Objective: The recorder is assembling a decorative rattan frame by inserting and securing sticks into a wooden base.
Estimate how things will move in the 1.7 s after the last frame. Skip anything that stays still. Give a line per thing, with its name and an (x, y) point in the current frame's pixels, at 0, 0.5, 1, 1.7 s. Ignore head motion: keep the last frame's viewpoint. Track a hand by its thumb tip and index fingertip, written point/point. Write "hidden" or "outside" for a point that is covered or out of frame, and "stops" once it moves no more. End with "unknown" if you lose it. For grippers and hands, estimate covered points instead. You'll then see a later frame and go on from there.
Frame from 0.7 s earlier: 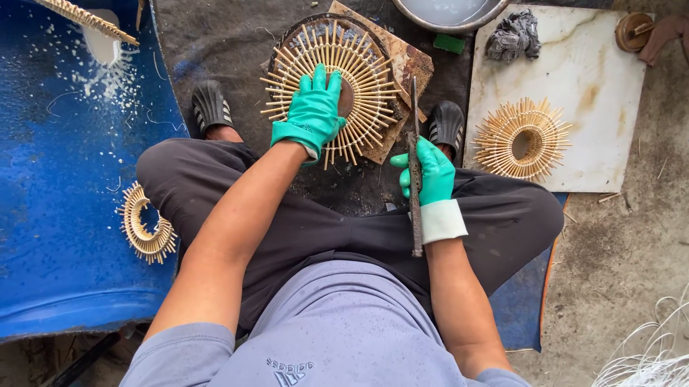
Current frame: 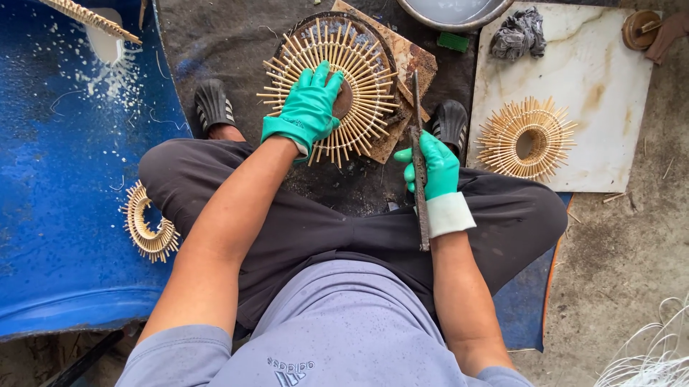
long hooked metal bar: (419, 161) (413, 137) (408, 137) (408, 139)
left hand: (335, 126)/(338, 77) (331, 127)/(340, 78) (328, 128)/(344, 80) (338, 120)/(328, 68)

